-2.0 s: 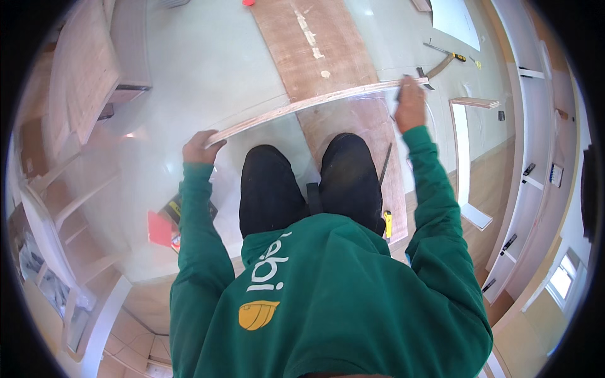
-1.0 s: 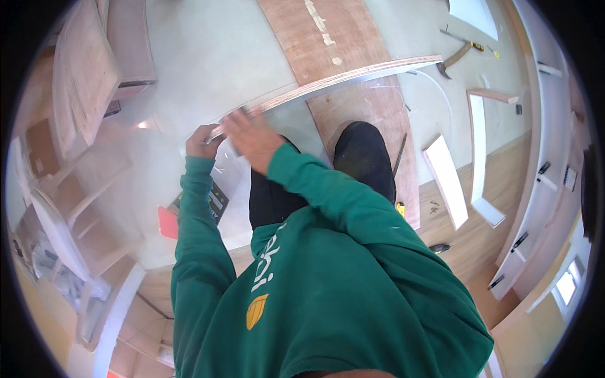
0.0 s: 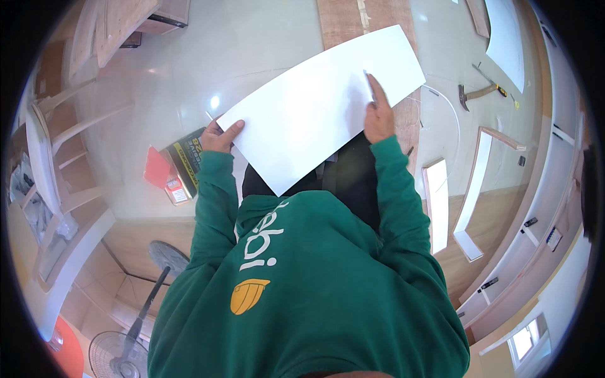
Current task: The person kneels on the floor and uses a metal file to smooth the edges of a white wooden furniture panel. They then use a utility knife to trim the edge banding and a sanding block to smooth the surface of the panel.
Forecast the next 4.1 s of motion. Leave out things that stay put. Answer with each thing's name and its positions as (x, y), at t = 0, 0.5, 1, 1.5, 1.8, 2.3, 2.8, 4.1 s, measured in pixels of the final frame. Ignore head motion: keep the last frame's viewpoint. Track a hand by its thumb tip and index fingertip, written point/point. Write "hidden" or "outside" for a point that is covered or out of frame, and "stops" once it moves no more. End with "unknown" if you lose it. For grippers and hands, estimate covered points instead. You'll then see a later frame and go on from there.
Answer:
white laminated plywood panel: (317, 104) (316, 110) (329, 105) (343, 100) (334, 109) (331, 109) (323, 120) (375, 227)
dark gray sanding block: (369, 85) (304, 68) (258, 100) (351, 63) (390, 54) (414, 55) (372, 98) (438, 218)
left hand: (244, 127)/(235, 117) (260, 132)/(243, 122) (264, 136)/(248, 124) (263, 138)/(247, 125) (261, 139)/(245, 128) (263, 138)/(249, 124) (260, 111)/(259, 106) (318, 247)/(323, 236)
right hand: (374, 104)/(373, 75) (307, 80)/(292, 67) (264, 121)/(253, 107) (310, 100)/(292, 85) (397, 61)/(384, 48) (413, 63)/(407, 49) (368, 129)/(363, 105) (444, 227)/(438, 212)

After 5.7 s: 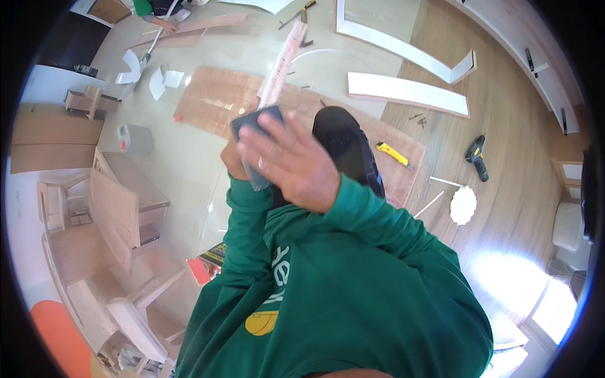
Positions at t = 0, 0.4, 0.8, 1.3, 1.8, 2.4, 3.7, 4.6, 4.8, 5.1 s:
white laminated plywood panel: (280, 73) (270, 72) (270, 59) (243, 82) (236, 50) (235, 98) (233, 176) (239, 171) (247, 166) (256, 161)
dark gray sanding block: (255, 128) (227, 143) (227, 99) (264, 35) (265, 36) (266, 37) (225, 115) (258, 94) (256, 94) (270, 77)
left hand: (276, 125)/(266, 101) (247, 122)/(237, 107) (257, 116)/(242, 96) (239, 105)/(221, 87) (205, 108)/(190, 94) (213, 140)/(199, 124) (215, 215)/(204, 210) (226, 223)/(214, 219) (224, 227)/(212, 223) (221, 239)/(209, 235)
right hand: (290, 117)/(271, 89) (265, 157)/(232, 140) (264, 110)/(238, 93) (268, 51)/(250, 26) (201, 111)/(180, 103) (289, 35)/(278, 35) (246, 121)/(230, 111) (267, 100)/(254, 95) (267, 99)/(256, 95) (283, 82)/(268, 78)

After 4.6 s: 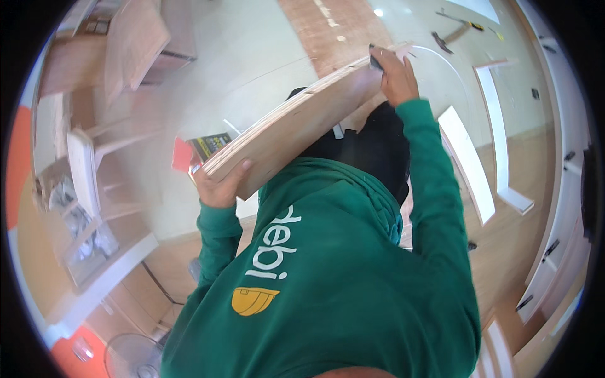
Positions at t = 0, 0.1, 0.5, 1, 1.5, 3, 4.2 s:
white laminated plywood panel: (298, 118) (305, 115) (313, 109) (315, 107) (313, 104) (326, 146) (418, 59)
dark gray sanding block: (376, 60) (374, 57) (391, 48) (409, 46) (436, 155) stops
yellow utility knife: (414, 188) (414, 188) (414, 188) (414, 188) (414, 188) (347, 163) (476, 90)
left hand: (247, 163)/(235, 145) (239, 162)/(228, 145) (228, 171)/(215, 154) (224, 180)/(212, 163) (217, 163)/(207, 143) (279, 195)/(275, 174) (266, 46)/(237, 4)
right hand: (375, 70)/(368, 53) (374, 68)/(369, 54) (394, 61)/(385, 44) (408, 61)/(403, 51) (427, 165)/(433, 162) (332, 131)/(367, 116) (452, 114)/(457, 68)

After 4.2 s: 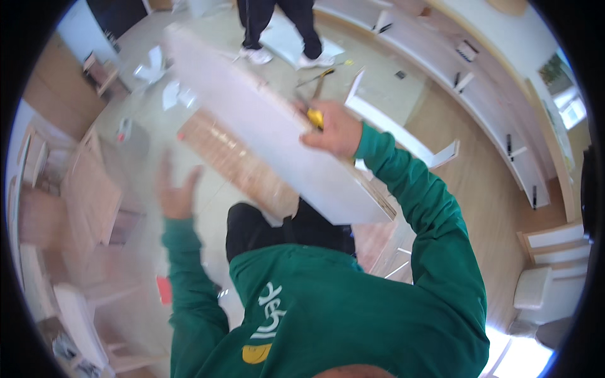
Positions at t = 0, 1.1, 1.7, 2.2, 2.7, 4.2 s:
white laminated plywood panel: (272, 128) (260, 190) (260, 189) (262, 189) (250, 197) (255, 192)
yellow utility knife: (314, 116) (322, 118) (300, 137) (293, 147) (284, 158) (367, 195)
left hand: (195, 171)/(168, 146) (213, 257)/(201, 251) (231, 261)/(222, 256) (228, 258)/(209, 249) (236, 257)/(225, 247) (201, 251)/(192, 243)
right hand: (307, 140)/(296, 115) (303, 144)/(294, 140) (279, 155)/(270, 147) (281, 161)/(275, 149) (280, 162)/(279, 151) (361, 198)/(367, 194)

